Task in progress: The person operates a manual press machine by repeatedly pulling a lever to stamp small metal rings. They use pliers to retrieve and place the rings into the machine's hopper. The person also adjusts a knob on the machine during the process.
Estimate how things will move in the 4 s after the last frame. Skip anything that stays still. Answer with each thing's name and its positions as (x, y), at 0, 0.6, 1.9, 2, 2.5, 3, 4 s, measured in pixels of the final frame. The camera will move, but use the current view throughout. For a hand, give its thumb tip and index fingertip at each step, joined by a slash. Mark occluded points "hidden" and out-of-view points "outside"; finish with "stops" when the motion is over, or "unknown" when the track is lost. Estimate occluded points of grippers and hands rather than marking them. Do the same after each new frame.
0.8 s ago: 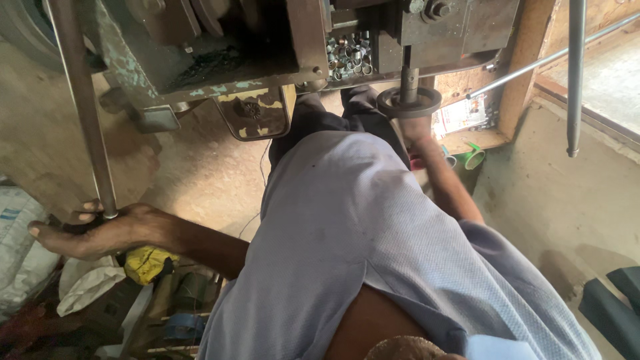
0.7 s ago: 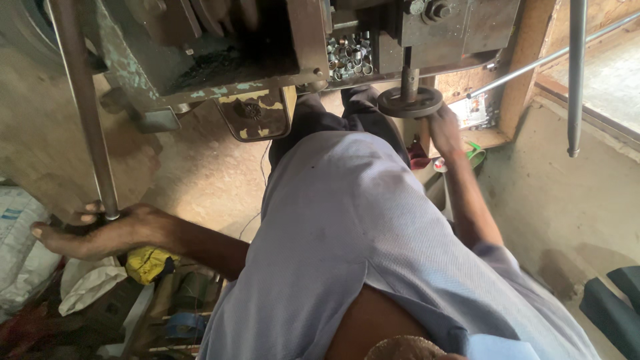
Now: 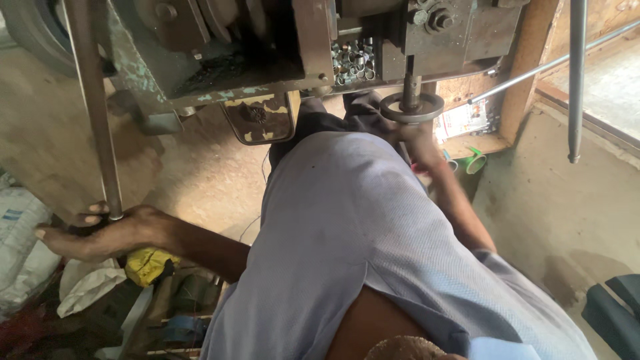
left hand: (49, 243)/(33, 229) (48, 241)/(31, 230) (67, 240)/(51, 221) (60, 244)/(42, 228) (47, 242)/(30, 231) (50, 238)/(35, 229) (56, 238)/(42, 222)
right hand: (399, 123)/(398, 111) (455, 98)/(420, 103) (405, 112)/(402, 106) (395, 109)/(393, 103) (390, 114)/(392, 105) (460, 96)/(424, 98) (378, 125)/(384, 121)

